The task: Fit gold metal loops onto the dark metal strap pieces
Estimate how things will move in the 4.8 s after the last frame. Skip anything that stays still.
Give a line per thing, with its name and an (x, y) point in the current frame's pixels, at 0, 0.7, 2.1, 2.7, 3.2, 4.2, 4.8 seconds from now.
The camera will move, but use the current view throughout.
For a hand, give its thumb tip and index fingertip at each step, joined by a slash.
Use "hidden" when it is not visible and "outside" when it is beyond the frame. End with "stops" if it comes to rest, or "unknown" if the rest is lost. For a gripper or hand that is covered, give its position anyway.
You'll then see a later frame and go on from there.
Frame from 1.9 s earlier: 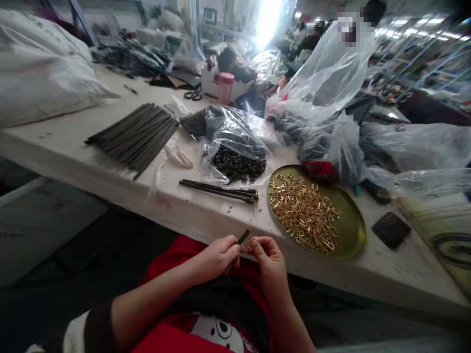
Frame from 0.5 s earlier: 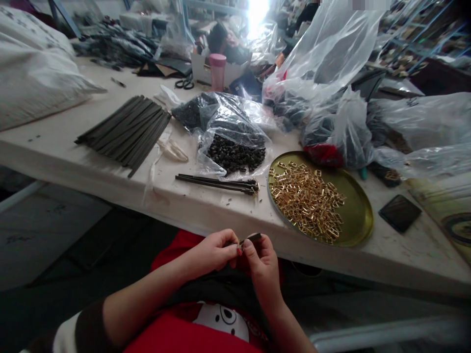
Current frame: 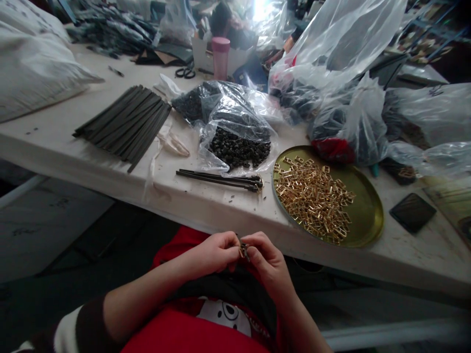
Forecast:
dark strap piece: (241, 248) (238, 264) (238, 264) (231, 216) (225, 199) (224, 193) (227, 205)
gold metal loop: (243, 251) (241, 267) (240, 261) hidden hidden hidden hidden
small black keeper ring: hidden hidden hidden hidden hidden (229, 194) (229, 204)
left hand: (244, 251)/(238, 254) (241, 267)/(237, 272) (239, 269)/(248, 242) (231, 213)/(231, 224) (224, 196)/(224, 208) (221, 194)/(225, 201) (226, 205)/(230, 210)
right hand: (250, 250)/(244, 247) (246, 266)/(248, 265) (246, 261)/(246, 247) (247, 188)/(246, 187) (242, 168)/(242, 170) (231, 190)/(234, 195) (231, 202)/(233, 199)

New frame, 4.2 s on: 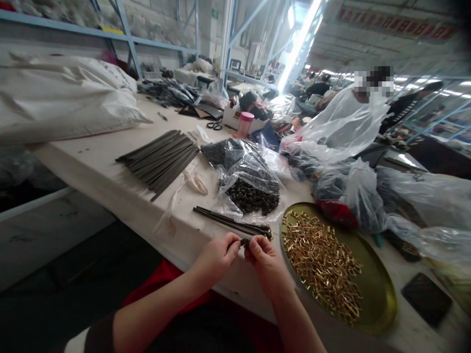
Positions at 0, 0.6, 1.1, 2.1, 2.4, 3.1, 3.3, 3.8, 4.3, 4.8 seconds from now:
dark strap piece: (243, 242) (244, 254) (244, 262) (237, 282) (236, 282) (235, 294) (234, 295) (231, 308) (225, 303) (223, 303)
gold metal loop: hidden hidden hidden (248, 286) (249, 284) (249, 292) (251, 300) (249, 302) (241, 300) (241, 303)
small black keeper ring: (247, 244) (247, 254) (249, 264) hidden hidden hidden hidden hidden hidden hidden
left hand: (240, 243)/(241, 249) (244, 256)/(245, 261) (248, 268)/(252, 259) (246, 289)/(238, 275) (247, 289)/(240, 279) (239, 297)/(235, 301) (238, 303)/(234, 306) (235, 307)/(234, 310) (234, 304)/(230, 304) (231, 305)/(228, 307)
right hand: (251, 241)/(251, 246) (249, 254)/(250, 250) (254, 260)/(247, 260) (249, 286)/(241, 276) (250, 286)/(245, 277) (242, 293)/(243, 284) (238, 301)/(239, 293) (240, 304)/(240, 300) (243, 305)/(243, 294) (246, 306)/(248, 290)

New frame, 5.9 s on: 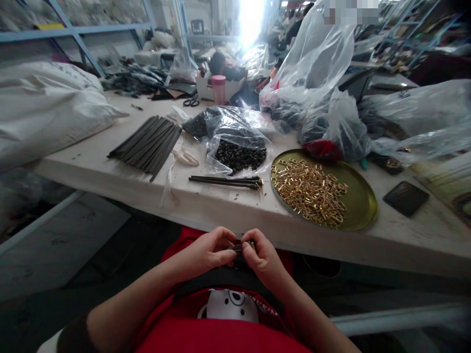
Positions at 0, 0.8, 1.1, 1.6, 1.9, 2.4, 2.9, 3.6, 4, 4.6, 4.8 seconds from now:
dark strap piece: (238, 246) (243, 254) (236, 224) (227, 185) (222, 181) stops
dark strap piece: hidden hidden hidden hidden (158, 145) (197, 173) (233, 220) (234, 215) (219, 201) (241, 222) (241, 222)
left hand: (237, 254)/(238, 247) (242, 261)/(247, 260) (236, 225)/(233, 236) (217, 182)/(218, 184) (168, 151)/(167, 152) (183, 175)/(187, 178) (236, 222)/(234, 218) (230, 219)/(228, 220) (168, 193)/(166, 192) (240, 225)/(237, 223) (240, 223)/(237, 222)
right hand: (242, 247)/(244, 248) (247, 258)/(244, 258) (240, 224)/(233, 220) (240, 191)/(239, 182) unknown

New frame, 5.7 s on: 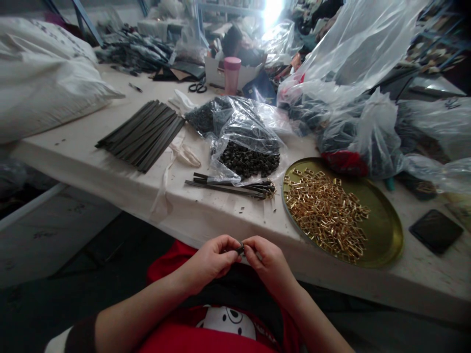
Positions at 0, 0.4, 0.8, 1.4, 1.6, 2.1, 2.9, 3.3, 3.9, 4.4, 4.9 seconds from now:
dark strap piece: (241, 250) (241, 252) (235, 250) (233, 210) (227, 198) (228, 204) (247, 227) (247, 222) (244, 227) (244, 243) (246, 247)
small black keeper ring: hidden hidden hidden hidden hidden hidden (265, 229) (260, 222) (252, 225) (249, 238) (249, 244)
left hand: (241, 255)/(241, 251) (237, 265)/(238, 256) (233, 266)/(236, 254) (235, 212)/(228, 218) (230, 200)/(224, 205) (231, 209)/(229, 206) (244, 233)/(252, 226) (243, 222)/(244, 234) (237, 229)/(232, 242) (240, 244)/(238, 257) (244, 249)/(242, 262)
right hand: (246, 249)/(240, 251) (256, 244)/(251, 247) (252, 238)/(249, 243) (260, 187)/(256, 196) (258, 172)/(256, 173) (255, 174)/(257, 177) (267, 224)/(268, 222) (263, 223)/(263, 221) (254, 224)/(254, 224) (255, 236)/(255, 239) (251, 248)/(250, 240)

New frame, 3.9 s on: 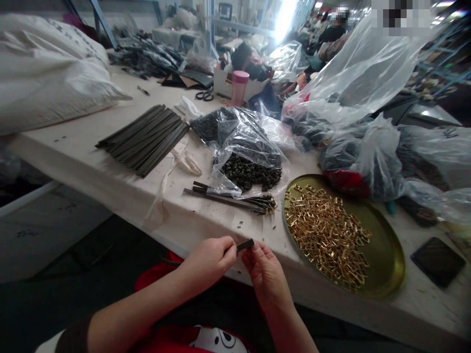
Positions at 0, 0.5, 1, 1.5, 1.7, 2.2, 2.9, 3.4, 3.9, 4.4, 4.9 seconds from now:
dark strap piece: (242, 246) (242, 264) (243, 268) (249, 266) (249, 261) (253, 241) (258, 239) (253, 239) (247, 240) (242, 234) (246, 238)
small black keeper ring: (251, 244) (247, 259) (246, 266) (252, 263) (251, 258) (257, 239) (252, 242) hidden hidden hidden hidden
left hand: (235, 248)/(229, 262) (237, 265)/(234, 279) (241, 271)/(238, 285) (242, 272)/(232, 285) (243, 264)/(234, 277) (249, 244)/(242, 256) (251, 238)/(251, 243) (248, 243)/(243, 253) (252, 250)/(250, 253) (246, 245)/(243, 252) (249, 247)/(245, 252)
right hand: (254, 244)/(254, 243) (254, 258)/(253, 260) (249, 270)/(248, 261) (256, 265)/(254, 257) (251, 260)/(250, 252) (264, 236)/(254, 234) (254, 243)/(252, 236) (300, 202)/(298, 204) (256, 253)/(250, 241) (249, 249)/(251, 246) (249, 247)/(245, 242)

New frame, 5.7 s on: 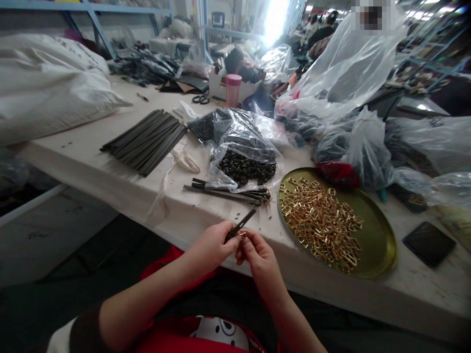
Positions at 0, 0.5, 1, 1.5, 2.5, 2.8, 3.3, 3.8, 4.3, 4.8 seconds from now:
dark strap piece: (238, 227) (247, 232) (233, 226) (243, 227) (245, 241) (245, 245) (238, 260) (238, 260) (232, 254) (234, 258)
gold metal loop: (242, 235) (241, 235) (240, 234) (247, 238) (237, 249) (238, 250) (239, 263) (235, 262) (236, 255) (239, 259)
left hand: (241, 238)/(238, 244) (242, 242)/(246, 242) (239, 237)/(235, 243) (238, 236)/(237, 246) (240, 251)/(237, 254) (237, 250)/(234, 254) (236, 263)/(231, 266) (237, 262)/(232, 265) (234, 259)/(236, 261) (228, 257)/(237, 256)
right hand: (243, 237)/(237, 235) (243, 243)/(234, 231) (243, 241)/(243, 231) (253, 234)/(253, 226) (241, 245)/(240, 245) (243, 248)/(243, 251) (247, 258)/(236, 259) (238, 262)/(243, 262) (241, 261)/(239, 259) (244, 260)/(240, 251)

